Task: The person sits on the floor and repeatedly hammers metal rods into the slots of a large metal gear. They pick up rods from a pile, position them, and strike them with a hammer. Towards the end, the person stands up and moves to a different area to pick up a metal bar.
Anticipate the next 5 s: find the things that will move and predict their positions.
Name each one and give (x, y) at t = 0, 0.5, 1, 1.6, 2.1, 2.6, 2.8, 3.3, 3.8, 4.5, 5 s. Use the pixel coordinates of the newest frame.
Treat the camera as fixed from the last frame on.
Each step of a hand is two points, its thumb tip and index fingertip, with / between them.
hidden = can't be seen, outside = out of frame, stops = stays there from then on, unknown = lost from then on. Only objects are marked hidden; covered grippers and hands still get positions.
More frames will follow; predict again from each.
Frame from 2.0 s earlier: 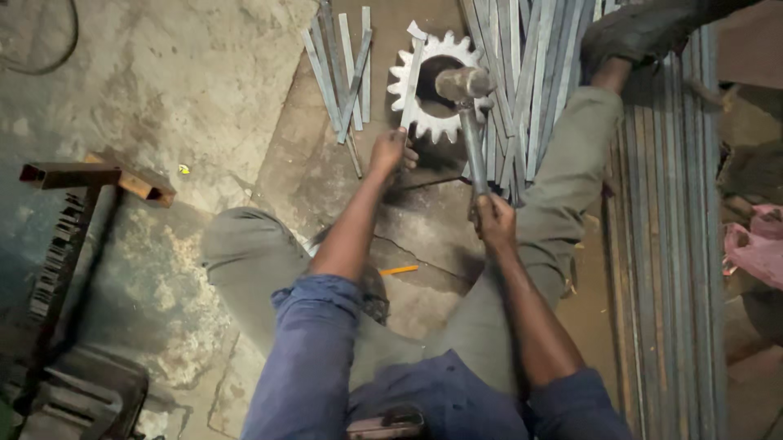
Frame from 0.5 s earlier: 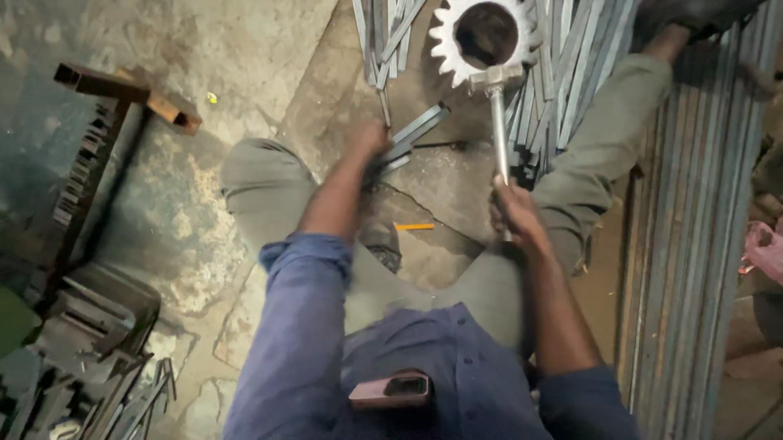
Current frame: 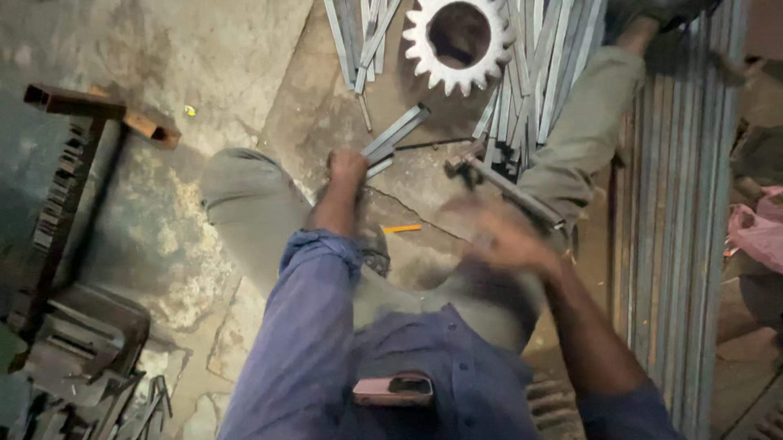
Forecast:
metal-handled hammer: (508, 187) (508, 187) (508, 187) (508, 187) (503, 187) (486, 188) (484, 189) (464, 202) (469, 87) (488, 36) (464, 89)
pink smartphone: (393, 389) (394, 384) (428, 361) (382, 382) stops
flat gray metal strip: (391, 131) (391, 132) (395, 128) (438, 78) (431, 55) (450, 28) (454, 25) (435, 33) (433, 32) (420, 67) (412, 91)
left hand: (356, 165)/(355, 165) (356, 163)/(355, 162) (376, 158)/(376, 146) (423, 126)/(419, 119) (421, 107)/(419, 109) (438, 45)/(462, 58) (448, 36)/(472, 52) (427, 87)/(431, 101) (419, 75)/(419, 97) (407, 118)/(400, 129) (403, 141)/(396, 147)
right hand: (465, 252)/(463, 228) (452, 402)/(374, 388) (462, 375)/(391, 378) (460, 388)/(405, 360) (531, 211)/(542, 197) (484, 209)/(493, 196) (480, 213)/(484, 193) (453, 207)/(454, 208) (466, 135)/(476, 109) (488, 87)/(481, 87) (475, 125)/(477, 124)

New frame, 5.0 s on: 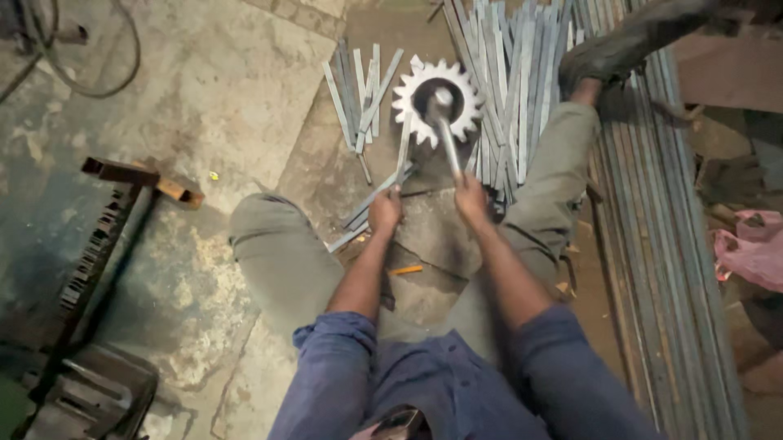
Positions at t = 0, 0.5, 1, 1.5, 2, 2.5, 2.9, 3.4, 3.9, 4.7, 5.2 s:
metal-handled hammer: (448, 142) (482, 147) (579, 140) (520, 125) (589, 129) (452, 146) (464, 159) (455, 179) (458, 182) (474, 158) (448, 120)
flat gray metal strip: (404, 147) (395, 108) (439, 97) (445, 106) (414, 145) (410, 170) (423, 126) (438, 97) (441, 81) (422, 96) (419, 98)
left hand: (398, 189)/(393, 195) (418, 151)/(405, 142) (439, 103)/(443, 86) (446, 112)/(451, 100) (395, 164)/(383, 162) (400, 205)/(396, 210) (414, 176)/(415, 173) (434, 124)/(448, 129) (440, 93)/(452, 101) (410, 136)/(410, 150) (406, 135)/(402, 153)
right hand: (460, 170)/(462, 170) (483, 187)/(477, 189) (559, 179)/(542, 178) (526, 157)/(529, 158) (571, 170)/(560, 174) (459, 170)/(465, 162) (461, 191)/(467, 181) (457, 213)/(451, 212) (463, 216)/(452, 234) (481, 203)/(469, 221) (461, 166)/(457, 188)

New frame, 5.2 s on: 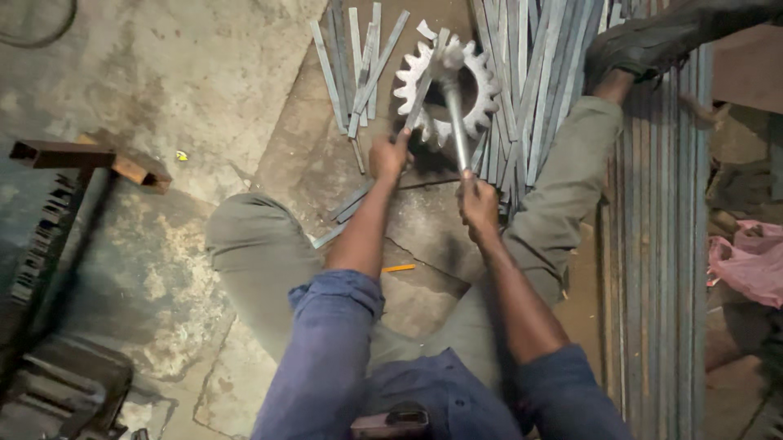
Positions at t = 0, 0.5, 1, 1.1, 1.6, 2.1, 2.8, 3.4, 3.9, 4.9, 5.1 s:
metal-handled hammer: (458, 120) (471, 99) (477, 107) (490, 120) (500, 143) (499, 143) (486, 82) (472, 166) (560, 149) (482, 178) (483, 176)
flat gray metal strip: (425, 83) (419, 102) (414, 108) (416, 109) (437, 83) (430, 86) (415, 101) (421, 113) (411, 146) (361, 87) (362, 77)
left hand: (407, 127)/(400, 145) (399, 153)/(393, 164) (402, 157)/(391, 162) (408, 160)/(405, 166) (439, 108)/(454, 116) (425, 132)/(436, 136) (401, 150)/(393, 153) (423, 164)/(420, 152) (407, 172)/(411, 179) (358, 133)/(344, 113) (358, 178)/(350, 164)
right hand: (468, 174)/(461, 197) (484, 153)/(475, 179) (485, 147)/(480, 170) (497, 162)/(488, 186) (501, 185)/(488, 208) (499, 190)/(488, 210) (489, 140)/(478, 161) (474, 210)/(468, 232) (538, 223)/(515, 230) (489, 213)/(470, 234) (489, 213)/(471, 234)

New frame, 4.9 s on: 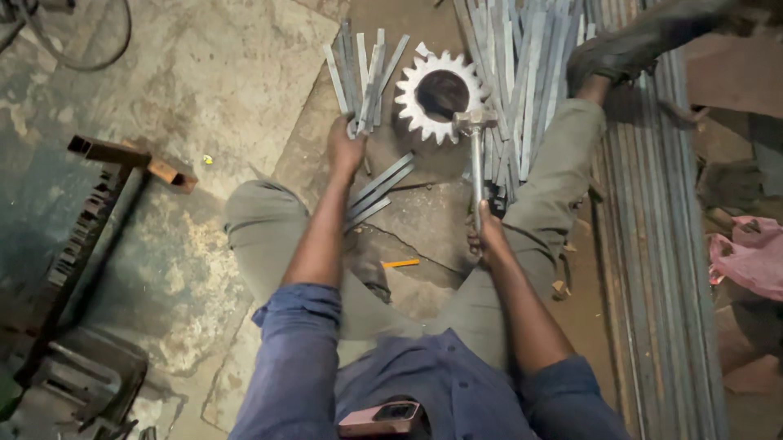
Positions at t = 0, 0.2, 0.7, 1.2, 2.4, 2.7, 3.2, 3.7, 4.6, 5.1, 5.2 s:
metal-handled hammer: (477, 169) (478, 167) (477, 164) (498, 144) (457, 148) (466, 164) (463, 155) (466, 159) (495, 114) (482, 77) (461, 96)
flat gray metal strip: (382, 178) (382, 178) (377, 172) (409, 138) (411, 149) (417, 110) (426, 98) (433, 74) (418, 91) (412, 102) (410, 108)
left hand: (364, 131)/(351, 114) (365, 177)/(358, 166) (371, 195)/(365, 191) (399, 165)/(396, 170) (401, 164)/(401, 181) (413, 155)/(407, 155) (414, 131)/(431, 139) (427, 96)/(447, 107) (413, 126)/(414, 148) (405, 137)/(404, 164) (404, 136)/(403, 163)
right hand: (485, 200)/(470, 223) (486, 200)/(471, 222) (484, 199)/(470, 221) (497, 199)/(487, 214) (472, 198)/(478, 199) (475, 207)/(477, 215) (474, 201)/(476, 211) (473, 200)/(472, 212) (487, 155)/(478, 157) (482, 132)/(477, 146) (468, 141)/(468, 153)

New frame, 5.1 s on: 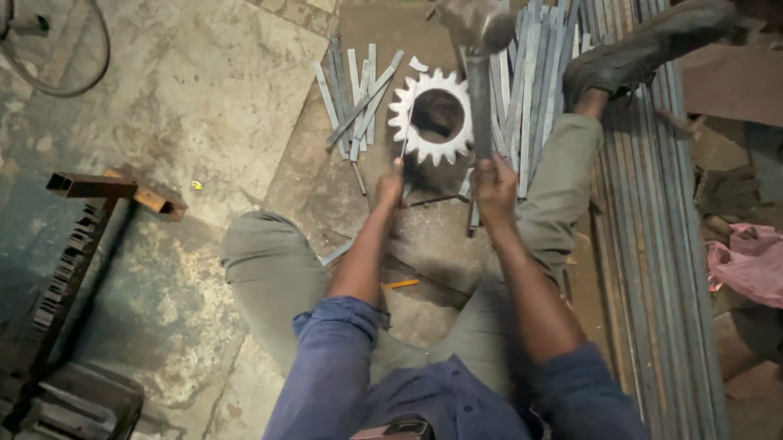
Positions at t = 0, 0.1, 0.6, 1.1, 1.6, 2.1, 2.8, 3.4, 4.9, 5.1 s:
metal-handled hammer: (481, 104) (459, 121) (458, 190) (480, 159) (479, 139) (471, 186) (551, 151) (465, 183) stops
flat gray metal strip: (407, 122) (406, 128) (401, 150) (405, 170) (409, 179) (417, 177) (404, 174) (405, 151) (436, 109) (431, 110)
left hand: (401, 156)/(400, 181) (400, 155)/(399, 180) (395, 179)/(391, 201) (396, 196)/(399, 225) (406, 210)/(400, 225) (422, 209)/(418, 200) (402, 197)/(409, 215) (407, 181)/(409, 193) (432, 115)/(451, 133) (430, 129)/(442, 139)
right hand: (483, 161)/(477, 173) (467, 167)/(467, 177) (463, 231)/(458, 247) (487, 215)/(485, 220) (490, 203)/(484, 217) (480, 225)/(472, 242) (537, 217)/(513, 211) (471, 230)/(472, 246) stops

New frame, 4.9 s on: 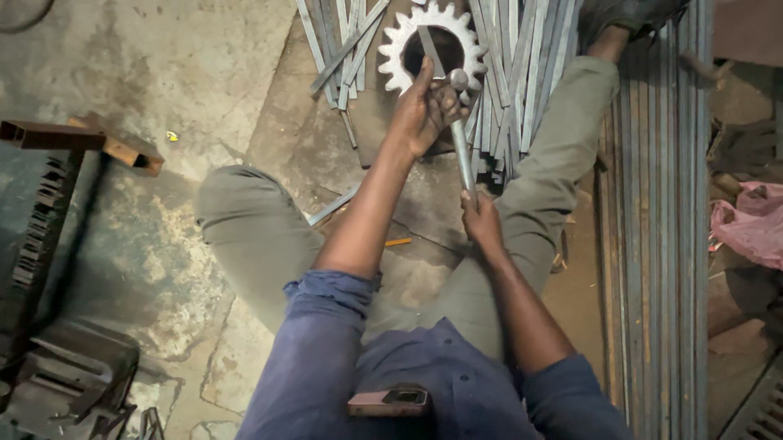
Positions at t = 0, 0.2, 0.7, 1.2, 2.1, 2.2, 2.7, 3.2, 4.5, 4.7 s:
metal-handled hammer: (462, 147) (462, 143) (489, 96) (450, 95) (453, 139) (455, 140) (470, 141) stops
flat gray metal strip: (431, 53) (425, 53) (404, 59) (389, 81) hidden hidden hidden hidden hidden hidden
flat gray metal strip: hidden hidden hidden hidden (392, 161) (397, 164) (411, 173) (419, 146) (432, 43) (429, 44)
left hand: (425, 60)/(447, 82) (424, 76)/(437, 88) (392, 106)/(396, 122) (377, 123)/(371, 129) (371, 189)/(367, 179) (378, 196)/(372, 183) (406, 207)/(413, 190) (399, 195)/(407, 184) (431, 58)/(443, 73) (427, 59)/(438, 71)
right hand: (464, 192)/(465, 207) (468, 191)/(466, 206) (485, 169)/(480, 176) (457, 161)/(459, 170) (458, 192)/(451, 204) (460, 192)/(451, 204) (475, 186)/(464, 204) stops

